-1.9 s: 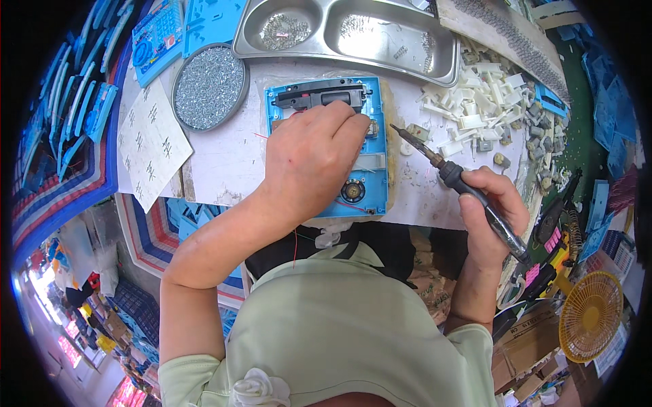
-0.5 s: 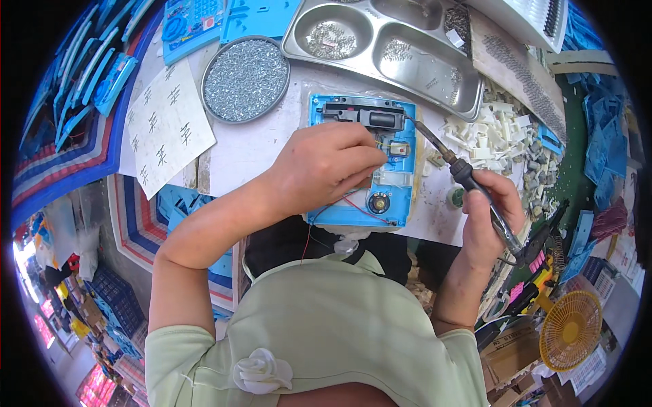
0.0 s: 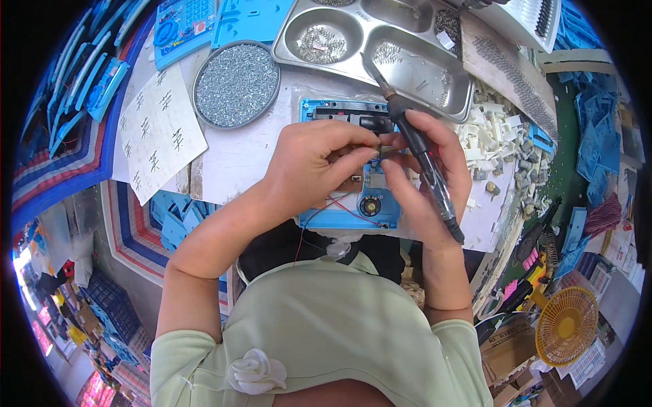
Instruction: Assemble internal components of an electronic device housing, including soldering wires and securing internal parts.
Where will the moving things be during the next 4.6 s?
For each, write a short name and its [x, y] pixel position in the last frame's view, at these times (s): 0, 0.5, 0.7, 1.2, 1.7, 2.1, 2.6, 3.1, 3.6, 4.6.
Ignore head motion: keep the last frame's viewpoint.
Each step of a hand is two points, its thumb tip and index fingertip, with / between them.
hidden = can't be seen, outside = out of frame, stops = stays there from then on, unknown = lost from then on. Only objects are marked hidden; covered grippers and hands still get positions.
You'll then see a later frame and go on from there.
black soldering iron: [412, 134] [415, 131] [414, 128] [448, 184] [420, 202] [418, 199] [422, 202] [420, 195] [420, 193] [426, 189]
short red wire: [375, 149] [374, 144] [373, 142] [360, 136] [357, 136] stops
left hand: [364, 153]/[367, 146] [361, 151]/[365, 145] [361, 150]/[362, 144] [346, 145]/[336, 142] unknown
right hand: [386, 163]/[409, 112] [381, 151]/[411, 112] [381, 146]/[411, 107] [428, 193]/[453, 177] [406, 207]/[423, 198] [404, 206]/[420, 195] [409, 207]/[419, 199] [409, 199]/[417, 188] [408, 199]/[417, 187] [409, 199]/[427, 179]

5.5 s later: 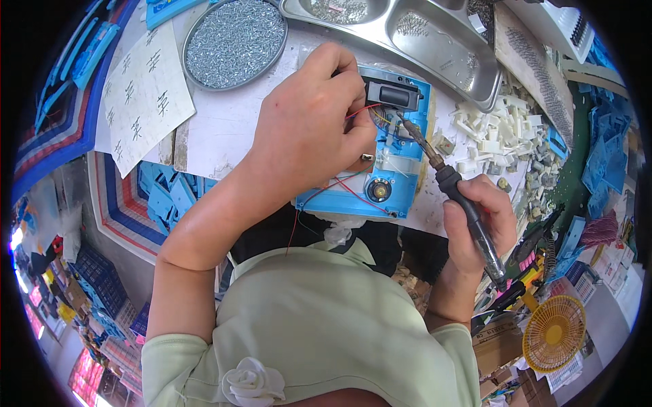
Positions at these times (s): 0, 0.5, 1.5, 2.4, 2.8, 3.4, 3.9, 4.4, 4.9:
black soldering iron: [454, 190] [459, 191] [499, 210] [500, 211] [502, 213] [463, 235] [453, 229] [476, 231] [480, 236]
left hand: [356, 112]/[347, 106] [357, 111]/[350, 106] [366, 169]/[380, 163] [372, 172]/[381, 165] [380, 157]/[385, 151] [365, 170]/[370, 167] [368, 171]/[373, 167] [369, 170]/[371, 166] [370, 176]/[378, 169]
right hand: [438, 202]/[463, 184] [441, 204]/[468, 186] [479, 214]/[504, 200] [478, 216]/[503, 203] [479, 218]/[503, 207] [442, 237]/[455, 221] [437, 234]/[448, 218] [466, 229]/[476, 214] [475, 241]/[485, 224]

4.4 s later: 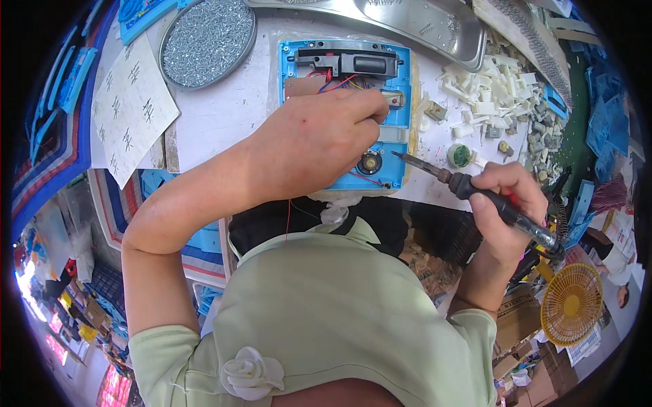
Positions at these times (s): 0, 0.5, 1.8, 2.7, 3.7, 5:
black soldering iron: [475, 193] [481, 202] [432, 210] [562, 286] [566, 225] [566, 225]
left hand: [358, 144]/[359, 140] [359, 150]/[366, 142] [358, 147]/[361, 141] [345, 148]/[353, 141] [336, 137]/[364, 122] [363, 130]/[383, 104]
right hand: [467, 195]/[477, 179] [479, 208]/[488, 189] [420, 218]/[438, 198] [561, 283]/[560, 284] [404, 107]/[418, 101] [402, 98]/[418, 99]

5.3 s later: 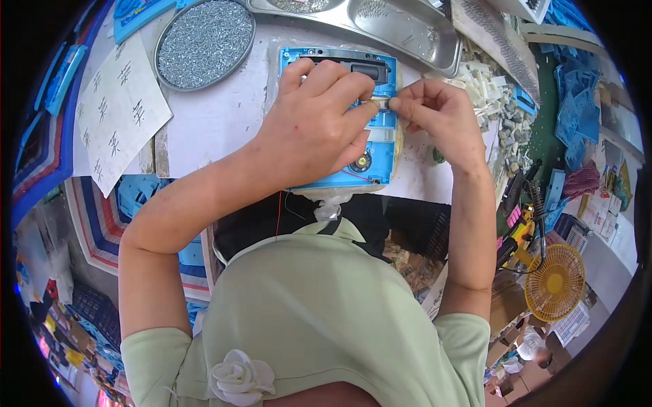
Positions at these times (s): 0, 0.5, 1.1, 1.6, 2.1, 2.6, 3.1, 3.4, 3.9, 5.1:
blue plastic back cover: hidden hidden hidden [576, 122] [420, 16] [353, 114] [338, 117] stops
left hand: [355, 134]/[375, 110] [357, 101]/[360, 88] [347, 104]/[350, 84] [356, 94]/[371, 63] [367, 24]/outside [318, 134]/[296, 54] [305, 148]/[276, 81] [306, 148]/[270, 92] [296, 188]/[281, 93] [274, 76]/[266, 71]
right hand: [390, 101]/[394, 104] [375, 113]/[386, 97] [553, 108]/[555, 108] [598, 122]/[605, 123] unknown

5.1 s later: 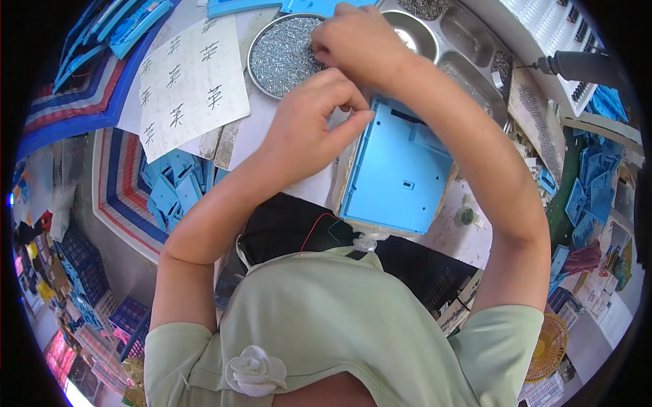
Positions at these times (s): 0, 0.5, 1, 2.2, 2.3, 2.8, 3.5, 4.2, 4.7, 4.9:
gray electric screwdriver: [586, 68] [586, 68] [586, 68] [586, 68] hidden hidden hidden hidden [573, 108] [579, 240]
left hand: [364, 117]/[357, 110] [376, 132]/[373, 120] [413, 180]/[404, 174] [413, 152]/[416, 150] [410, 155]/[414, 152] [423, 178]/[428, 171] [374, 68]/[381, 58] [302, 47]/[295, 42] [313, 51]/[309, 41] [386, 188]/[396, 179]
right hand: [327, 50]/[335, 50] [439, 126]/[445, 121] [423, 185]/[437, 184] [458, 129]/[462, 123] [455, 127]/[458, 122] [480, 149]/[482, 141] [413, 213]/[419, 206] [436, 195]/[447, 178] unknown

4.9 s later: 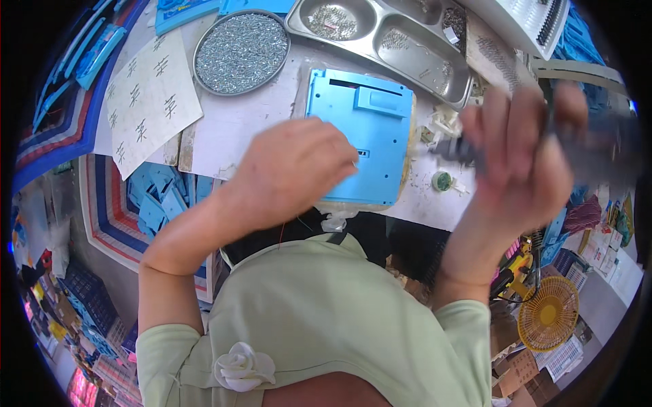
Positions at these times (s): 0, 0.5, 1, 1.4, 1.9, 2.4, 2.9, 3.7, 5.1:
gray electric screwdriver: [555, 148] [543, 254] [549, 281] [542, 287] [542, 280] [494, 259] [484, 244] [549, 130] [454, 30]
left hand: [339, 159]/[344, 147] [364, 195]/[367, 182] [368, 189]/[373, 208] [373, 183]/[374, 208] [335, 180]/[328, 191] [359, 172]/[355, 163] [359, 175]/[357, 168] [358, 183]/[353, 178] [248, 64]/[242, 60]
right hand: [554, 152]/[561, 96] [534, 329]/[559, 267] [527, 364]/[559, 309] [512, 367]/[547, 314] [509, 315]/[533, 266] [418, 250]/[448, 229] [395, 218]/[432, 204] [474, 85]/[497, 87] [335, 2]/outside

